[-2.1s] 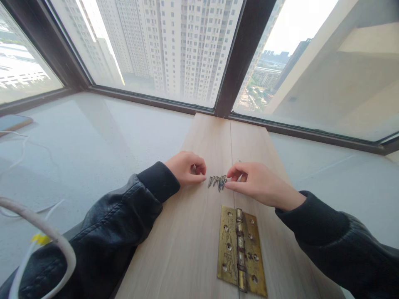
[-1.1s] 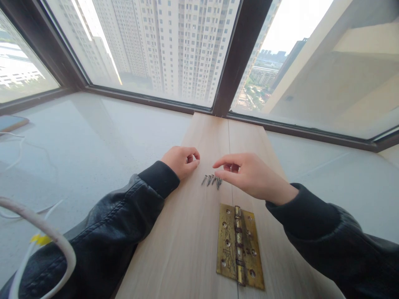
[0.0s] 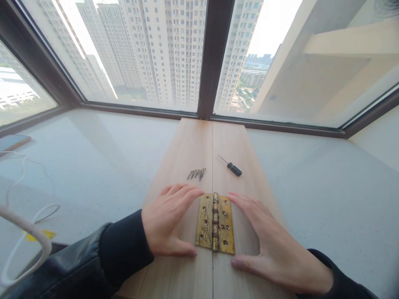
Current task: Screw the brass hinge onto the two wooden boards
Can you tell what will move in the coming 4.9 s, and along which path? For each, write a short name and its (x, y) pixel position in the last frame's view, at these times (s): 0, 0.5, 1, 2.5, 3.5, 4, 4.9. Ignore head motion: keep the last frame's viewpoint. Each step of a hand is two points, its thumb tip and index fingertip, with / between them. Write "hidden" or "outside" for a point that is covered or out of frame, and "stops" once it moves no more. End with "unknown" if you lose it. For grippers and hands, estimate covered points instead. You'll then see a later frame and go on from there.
brass hinge: (215, 223) (215, 223) (218, 222) (221, 202) (220, 196) (222, 200) (222, 204)
left hand: (195, 253)/(204, 195) (198, 253)/(205, 202) (196, 241)/(206, 207) (209, 218)/(199, 208) (220, 196)/(204, 197) (223, 207)/(209, 212) (229, 213)/(213, 212)
right hand: (233, 259)/(228, 198) (234, 257)/(224, 197) (234, 195)/(236, 203) (247, 197)/(243, 198) (233, 196)/(234, 206) (236, 212)/(235, 227) (231, 206)/(236, 222)

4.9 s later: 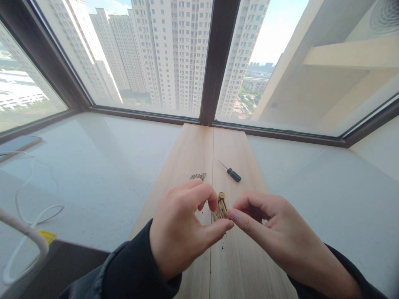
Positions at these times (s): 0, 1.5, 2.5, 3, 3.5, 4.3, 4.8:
brass hinge: (220, 208) (221, 194) (222, 197) (227, 202) (224, 204) (222, 207) (217, 203)
left hand: (227, 217)/(211, 215) (204, 183)/(200, 189) (204, 191)/(211, 180) (216, 237)/(232, 210) (214, 242)/(230, 209) (210, 246)/(228, 217) (197, 192)/(202, 189)
right hand: (229, 210)/(233, 226) (244, 184)/(249, 195) (248, 187)/(247, 196) (248, 203)/(255, 219) (240, 210)/(242, 229) (237, 213)/(238, 230) (243, 205)/(239, 216)

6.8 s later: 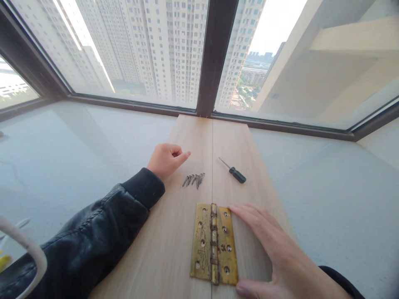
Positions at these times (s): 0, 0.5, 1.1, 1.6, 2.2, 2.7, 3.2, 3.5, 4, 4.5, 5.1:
metal screw: hidden hidden (186, 180) (186, 180) (187, 181) (202, 205) (205, 210) stops
metal screw: hidden hidden hidden hidden hidden hidden (185, 216) (196, 220) stops
left hand: (189, 152)/(174, 162) (190, 155)/(176, 164) (194, 163)/(178, 168) (185, 178)/(187, 176) (185, 180)/(180, 179) (205, 203)/(202, 201) (208, 215)/(203, 211) (212, 212)/(208, 212) (211, 212)/(208, 214) (211, 213)/(216, 207) (209, 221)/(212, 205)
right hand: (245, 277)/(229, 211) (244, 275)/(233, 215) (249, 188)/(248, 195) (240, 162)/(246, 172) (238, 163)/(243, 171) stops

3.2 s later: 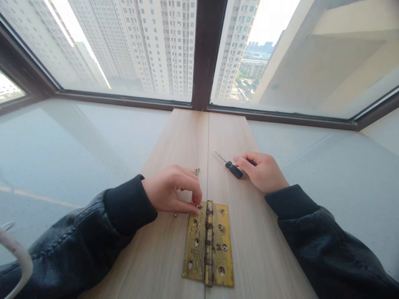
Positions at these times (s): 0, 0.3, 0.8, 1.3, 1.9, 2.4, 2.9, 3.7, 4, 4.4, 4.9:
small black-handled screwdriver: (229, 165) (229, 165) (229, 165) (229, 165) (229, 165) (229, 165) (229, 165) (229, 165) (229, 165) (229, 166) (235, 159)
metal screw: (176, 214) (188, 219) (188, 219) (188, 219) (188, 219) (188, 219) (188, 219) (188, 219) (188, 219) (188, 215) (194, 197)
left hand: (202, 212)/(197, 208) (205, 209)/(202, 209) (204, 209)/(202, 211) (204, 211)/(210, 204) (202, 219)/(207, 201) (204, 218)/(204, 205) (205, 213)/(199, 207) (205, 207)/(200, 211) (203, 209)/(205, 208) (186, 229)/(186, 209) (184, 198)/(180, 202)

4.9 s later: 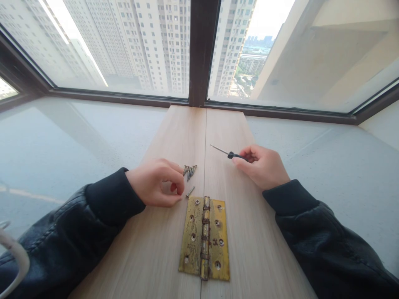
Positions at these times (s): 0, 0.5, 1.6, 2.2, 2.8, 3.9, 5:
small black-handled screwdriver: (232, 154) (242, 150) (190, 187) (175, 201) (179, 197) (178, 193) (175, 203)
metal screw: (190, 193) (188, 194) (182, 171) hidden hidden hidden hidden
left hand: (180, 195)/(176, 198) (181, 194)/(194, 196) (171, 173)/(180, 173) (176, 170)/(181, 170) stops
right hand: (233, 156)/(240, 159) (248, 141)/(247, 145) (209, 191)/(194, 168) (201, 208)/(171, 199) (196, 207)/(191, 189) (205, 199)/(174, 178) (193, 216)/(171, 199)

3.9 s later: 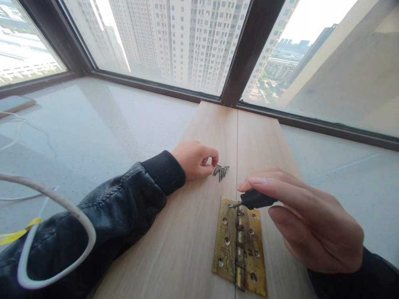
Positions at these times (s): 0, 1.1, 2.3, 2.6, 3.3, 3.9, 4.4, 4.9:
small black-handled screwdriver: (251, 199) (252, 210) (259, 210) (252, 214) (257, 218) (258, 219) (258, 218) (260, 199)
left hand: (209, 167)/(213, 168) (209, 167)/(213, 168) (208, 167)/(212, 168) (209, 167)/(213, 168) (208, 168)/(212, 168) (209, 167)/(212, 167) (209, 167)/(213, 168) (213, 178)/(218, 164)
right hand: (264, 209)/(251, 182) (255, 226)/(250, 206) (259, 228)/(254, 196) (274, 220)/(246, 206) (282, 225)/(249, 212) (273, 250)/(245, 216) (270, 230)/(249, 217) (271, 205)/(275, 184)

